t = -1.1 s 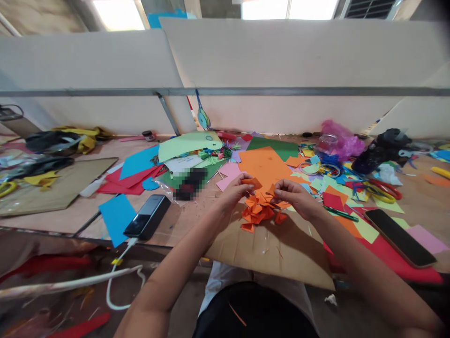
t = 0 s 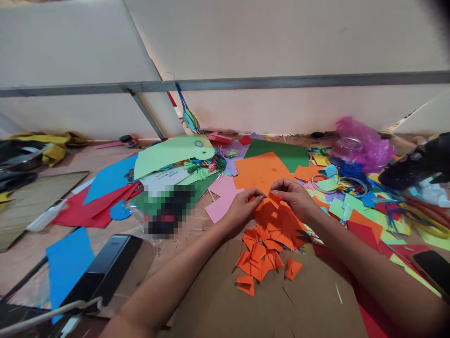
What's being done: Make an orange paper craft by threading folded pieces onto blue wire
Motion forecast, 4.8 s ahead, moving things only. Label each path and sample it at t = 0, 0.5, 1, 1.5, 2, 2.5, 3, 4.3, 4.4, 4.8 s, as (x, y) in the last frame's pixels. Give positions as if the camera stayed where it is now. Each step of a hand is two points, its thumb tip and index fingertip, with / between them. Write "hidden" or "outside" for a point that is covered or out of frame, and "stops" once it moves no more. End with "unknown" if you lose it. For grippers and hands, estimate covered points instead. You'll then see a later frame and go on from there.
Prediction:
small thread snips: (304, 237) (305, 234) (307, 232) (307, 226) (286, 178) (283, 185) (280, 186) (278, 187) (280, 182) (276, 190)
left hand: (263, 197)/(265, 199) (267, 207)/(272, 203) (265, 196)/(263, 196) (263, 193)/(264, 195) (264, 193)/(266, 197) (264, 192)/(265, 205) (268, 197)/(265, 203) (262, 197)/(265, 204) stops
right hand: (272, 192)/(274, 190) (268, 196)/(271, 194) (313, 234)/(311, 233) (317, 225)/(318, 234) (280, 186)/(281, 185) (271, 194)/(278, 197) (269, 195)/(277, 199) (272, 195)/(270, 192) (280, 187)/(271, 187) (277, 193)/(272, 194)

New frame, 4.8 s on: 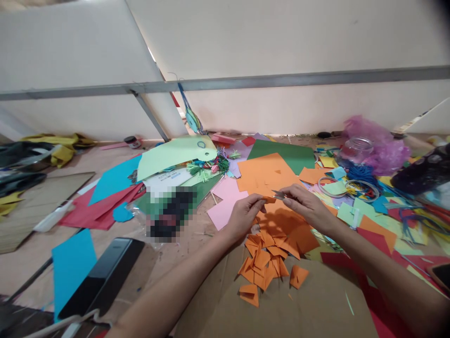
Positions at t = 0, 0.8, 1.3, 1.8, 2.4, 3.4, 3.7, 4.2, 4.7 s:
small thread snips: (281, 194) (280, 199) (279, 201) (278, 201) (278, 202) (280, 205) hidden hidden hidden
left hand: (264, 200)/(268, 205) (265, 201)/(268, 207) (265, 202)/(268, 210) (267, 203)/(269, 212) (267, 203)/(271, 209) (265, 200)/(266, 209) (270, 205)/(272, 213) (271, 207)/(271, 213) (270, 202)/(272, 213)
right hand: (281, 197)/(277, 198) (281, 200)/(281, 206) (281, 201)/(281, 208) (280, 202)/(281, 209) (280, 202)/(279, 209) (278, 202)/(277, 201) (273, 204)/(282, 213) (277, 205)/(279, 209) (278, 204)/(276, 205)

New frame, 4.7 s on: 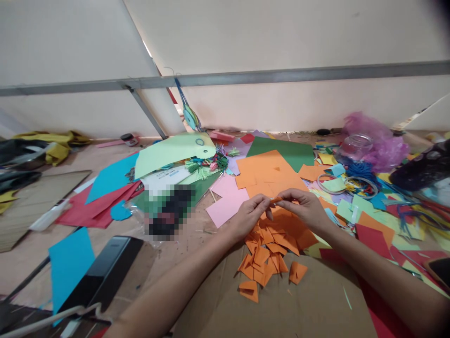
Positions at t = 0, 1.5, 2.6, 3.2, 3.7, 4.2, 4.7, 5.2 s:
folded orange paper piece: (272, 201) (273, 200) (249, 203) (264, 205) (264, 199) stops
left hand: (269, 199)/(271, 210) (268, 202)/(266, 212) (245, 179)/(245, 187) (261, 206)/(262, 198) (268, 202)/(264, 199) stops
right hand: (277, 201)/(275, 202) (274, 203)/(274, 203) (264, 209)/(263, 211) (270, 208)/(270, 214) (281, 199)/(278, 200) (282, 199)/(277, 202) (284, 197)/(277, 198) (283, 199)/(274, 196)

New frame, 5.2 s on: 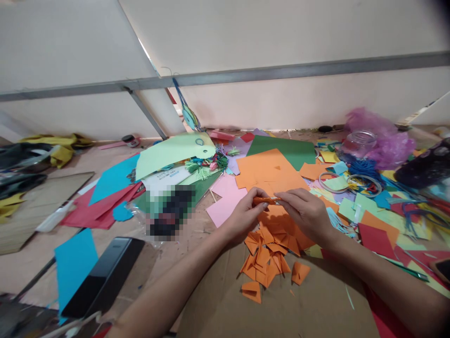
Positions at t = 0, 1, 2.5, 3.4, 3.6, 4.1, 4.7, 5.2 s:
left hand: (267, 204)/(267, 201) (266, 202)/(266, 199) (269, 203)/(271, 203) (271, 199)/(266, 204) (272, 201)/(266, 204) (265, 194)/(258, 193) (266, 200)/(270, 191) (271, 201)/(269, 203)
right hand: (283, 199)/(274, 196) (282, 200)/(272, 196) (278, 203)/(276, 205) (277, 202)/(280, 210) (276, 202)/(279, 210) (262, 237)/(251, 233) (283, 199)/(286, 204) (281, 200)/(280, 205)

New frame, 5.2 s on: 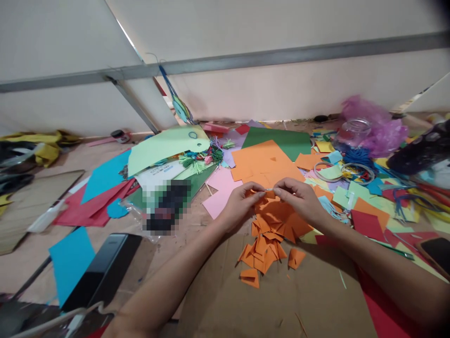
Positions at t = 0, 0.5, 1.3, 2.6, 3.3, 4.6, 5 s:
left hand: (267, 192)/(265, 194) (269, 192)/(264, 187) (264, 192)/(259, 190) (264, 195)/(264, 192) (266, 196)/(265, 195) (267, 191)/(262, 192) (260, 185)/(260, 192)

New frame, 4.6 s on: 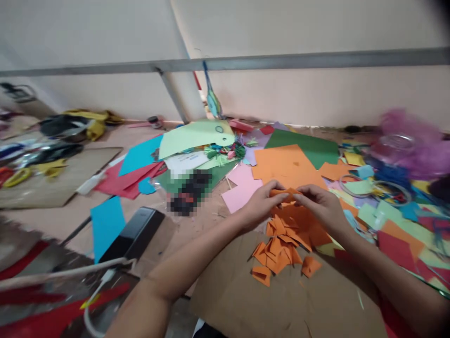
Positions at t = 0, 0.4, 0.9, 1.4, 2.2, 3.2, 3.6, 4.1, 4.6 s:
folded orange paper piece: (284, 194) (290, 194) (290, 197) (286, 194) (274, 190) (283, 194) (278, 192) (289, 193) (286, 192)
left hand: (291, 194)/(285, 194) (285, 186)/(281, 193) (287, 191)/(281, 199) (290, 197)/(290, 196) (278, 194)/(275, 186) (297, 200)/(288, 197) (292, 195)/(285, 196) (289, 190)/(283, 199) (293, 193)/(284, 194)
right hand: (295, 195)/(295, 195) (299, 191)/(294, 192) (298, 194)/(295, 199) (296, 195)/(291, 197) (293, 207)/(298, 210) (299, 197)/(297, 199) (294, 199)/(297, 193) (303, 197)/(302, 201) (300, 199)/(294, 200)

